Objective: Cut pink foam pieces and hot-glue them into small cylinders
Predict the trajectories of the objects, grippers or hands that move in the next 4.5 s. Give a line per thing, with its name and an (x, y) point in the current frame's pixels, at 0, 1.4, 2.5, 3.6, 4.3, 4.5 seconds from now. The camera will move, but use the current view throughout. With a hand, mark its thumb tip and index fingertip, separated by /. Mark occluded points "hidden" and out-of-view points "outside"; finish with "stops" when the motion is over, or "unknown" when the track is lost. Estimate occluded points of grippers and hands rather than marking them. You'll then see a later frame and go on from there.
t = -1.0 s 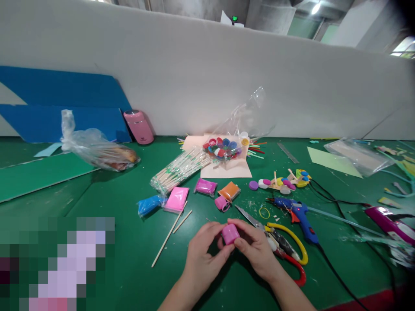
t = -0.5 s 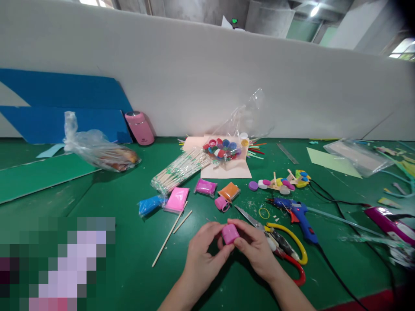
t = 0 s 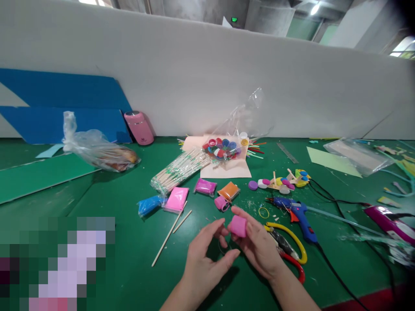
small pink foam cylinder: (238, 226) (230, 257) (232, 250) (231, 250) (230, 243) (230, 245)
left hand: (233, 249)/(227, 223) (231, 263)/(236, 261) (232, 264)/(235, 240) (231, 265)/(234, 241) (227, 252)/(233, 239) (227, 254)/(235, 240)
right hand: (244, 223)/(233, 210) (234, 276)/(224, 241) (239, 264)/(232, 239) (237, 264)/(231, 239) (241, 246)/(231, 230) (238, 242)/(230, 231)

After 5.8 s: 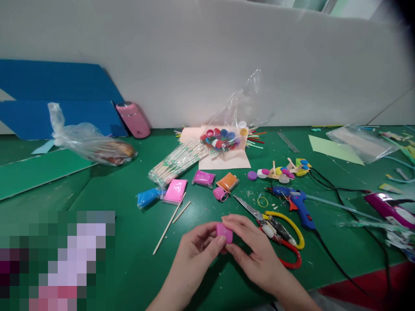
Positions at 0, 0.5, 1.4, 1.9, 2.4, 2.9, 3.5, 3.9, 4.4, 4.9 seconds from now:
small pink foam cylinder: (224, 233) (226, 242) (225, 243) (224, 234) (227, 241) (229, 240) (229, 242) (229, 245) (229, 237) (227, 241)
left hand: (223, 237)/(226, 225) (227, 252)/(228, 226) (224, 250)/(224, 226) (229, 249)/(221, 218) (232, 249)/(238, 230) (231, 239)/(234, 224) (233, 242)/(234, 229) (233, 242)/(233, 230) (223, 232)/(228, 221) (233, 242)/(228, 226)
right hand: (231, 248)/(223, 223) (234, 250)/(228, 230) (229, 258)/(225, 237) (230, 246)/(230, 228) (229, 251)/(223, 226) (227, 251)/(225, 230) (227, 252)/(219, 238) (227, 254)/(219, 241) (225, 253)/(220, 228) (229, 248)/(219, 231)

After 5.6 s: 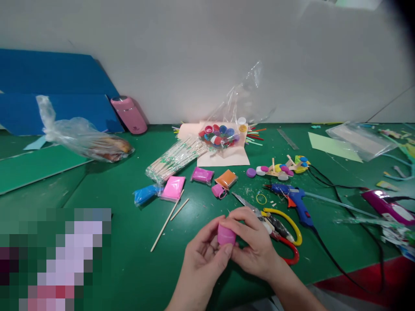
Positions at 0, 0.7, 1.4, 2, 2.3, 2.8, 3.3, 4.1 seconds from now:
small pink foam cylinder: (226, 235) (224, 237) (223, 236) (223, 236) (224, 232) (223, 231) (232, 228) (226, 230)
left hand: (233, 243)/(225, 219) (228, 240)/(223, 219) (226, 237)/(224, 219) (227, 236)/(225, 219) (229, 237)/(223, 216) (230, 235)/(225, 218) (215, 225)/(223, 223) (222, 227)/(229, 231)
right hand: (227, 245)/(219, 225) (226, 246)/(217, 229) (223, 245)/(214, 226) (223, 244)/(214, 226) (225, 241)/(218, 220) (226, 243)/(219, 222) (238, 232)/(229, 214) (226, 244)/(225, 221)

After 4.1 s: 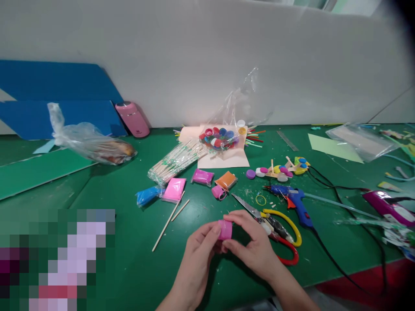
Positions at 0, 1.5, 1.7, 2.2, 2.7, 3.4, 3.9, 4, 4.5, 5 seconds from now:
left hand: (221, 226)/(228, 231) (232, 248)/(232, 223) (234, 247)/(234, 222) (233, 242)/(235, 223) (231, 243)/(236, 224) (230, 246)/(234, 222) (227, 248)/(233, 226) (228, 249)/(233, 226) stops
right hand: (225, 244)/(224, 221) (235, 240)/(227, 226) (234, 240)/(226, 226) (232, 236)/(223, 226) (233, 238)/(224, 228) (233, 238)/(224, 227) (232, 241)/(224, 231) stops

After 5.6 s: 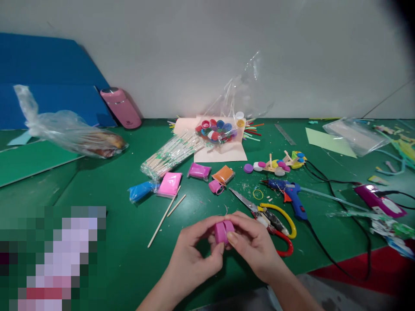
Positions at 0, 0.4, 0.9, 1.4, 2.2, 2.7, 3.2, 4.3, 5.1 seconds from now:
small pink foam cylinder: (224, 232) (224, 231) (222, 232) (221, 232) (221, 234) (222, 236) (217, 232) (217, 232) (222, 240)
left hand: (222, 243)/(230, 220) (223, 242)/(229, 221) (220, 243)/(228, 220) (220, 244)/(225, 220) (224, 248)/(226, 221) (224, 250)/(227, 225) (220, 242)/(220, 220) (221, 239)/(223, 219) (225, 249)/(225, 220)
right hand: (229, 235)/(219, 223) (228, 235)/(219, 222) (226, 238)/(217, 224) (224, 240)/(216, 226) (226, 236)/(220, 226) (225, 239)/(219, 229) (223, 242)/(215, 221) (225, 246)/(215, 228) (227, 257)/(216, 224)

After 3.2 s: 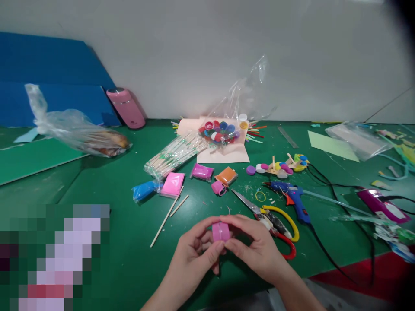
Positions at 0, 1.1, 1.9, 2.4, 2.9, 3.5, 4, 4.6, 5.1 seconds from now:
small pink foam cylinder: (221, 232) (222, 232) (226, 241) (227, 240) (224, 243) (224, 239) (226, 238) (228, 238) (229, 232)
left hand: (224, 243)/(224, 221) (226, 240)/(227, 220) (229, 250)/(229, 221) (228, 238)/(232, 227) (228, 240)/(233, 239) (226, 233)/(233, 235) (231, 235)/(237, 230) (232, 236)/(237, 235) (219, 225)/(228, 217)
right hand: (227, 243)/(220, 222) (229, 247)/(220, 229) (232, 258)/(221, 225) (225, 256)/(226, 233) (219, 261)/(215, 238) (222, 254)/(216, 235) (224, 249)/(218, 233) (225, 248)/(219, 233) (229, 252)/(221, 221)

